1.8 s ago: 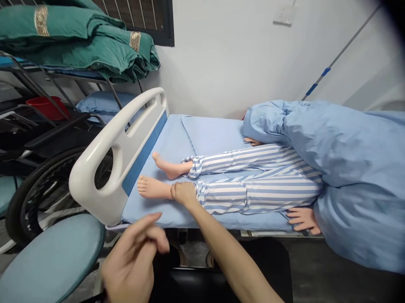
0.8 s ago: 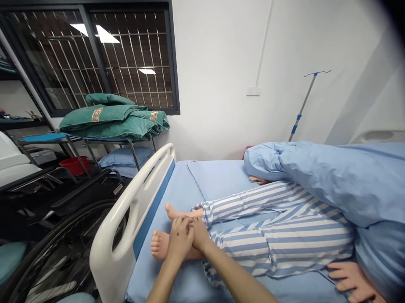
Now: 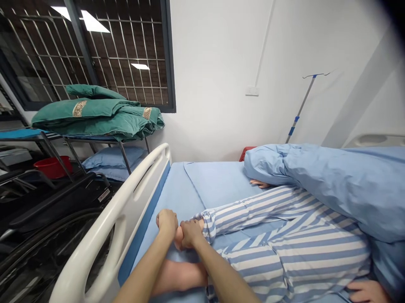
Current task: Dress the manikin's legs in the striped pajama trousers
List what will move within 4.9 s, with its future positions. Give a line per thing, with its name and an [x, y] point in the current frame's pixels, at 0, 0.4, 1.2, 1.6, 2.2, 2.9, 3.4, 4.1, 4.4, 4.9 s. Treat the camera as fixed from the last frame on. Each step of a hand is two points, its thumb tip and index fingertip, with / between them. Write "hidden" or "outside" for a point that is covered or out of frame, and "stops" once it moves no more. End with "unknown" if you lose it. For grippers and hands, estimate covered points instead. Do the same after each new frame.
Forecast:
left hand: [172, 220]/[171, 223] [167, 221]/[168, 224] [166, 222]/[165, 225] [169, 224]/[168, 227] [169, 222]/[170, 221] [168, 227]/[165, 224] [168, 224]/[166, 225] [177, 224]/[177, 224] [167, 227]/[169, 226] [152, 253]/[159, 237]

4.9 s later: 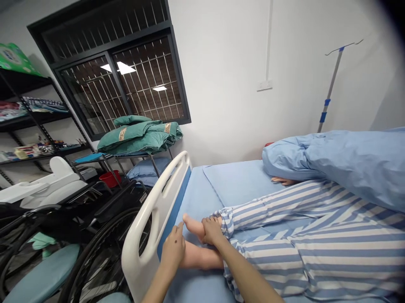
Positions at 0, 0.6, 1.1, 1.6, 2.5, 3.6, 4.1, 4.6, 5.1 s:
left hand: [178, 236]/[183, 225] [179, 239]/[179, 235] [185, 234]/[183, 238] [180, 234]/[179, 236] [178, 238]/[175, 239] [181, 234]/[179, 239] [179, 244]/[178, 238] [180, 236]/[174, 242] unknown
right hand: [202, 243]/[204, 226] [201, 274]/[201, 247] [208, 277]/[205, 251] [205, 277]/[206, 253] [208, 275]/[205, 253] [206, 275]/[206, 253] stops

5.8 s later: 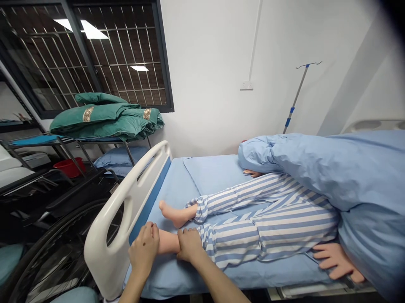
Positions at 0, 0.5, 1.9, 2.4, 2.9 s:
right hand: [178, 257]/[180, 236] [178, 257]/[181, 236] [178, 226]/[182, 210] stops

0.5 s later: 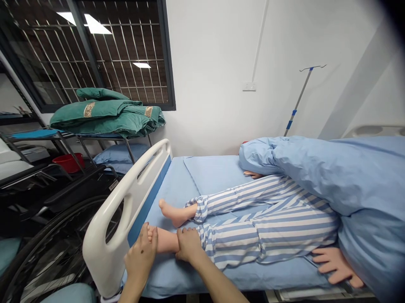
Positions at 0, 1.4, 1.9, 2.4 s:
right hand: [176, 257]/[180, 235] [177, 225]/[181, 210] stops

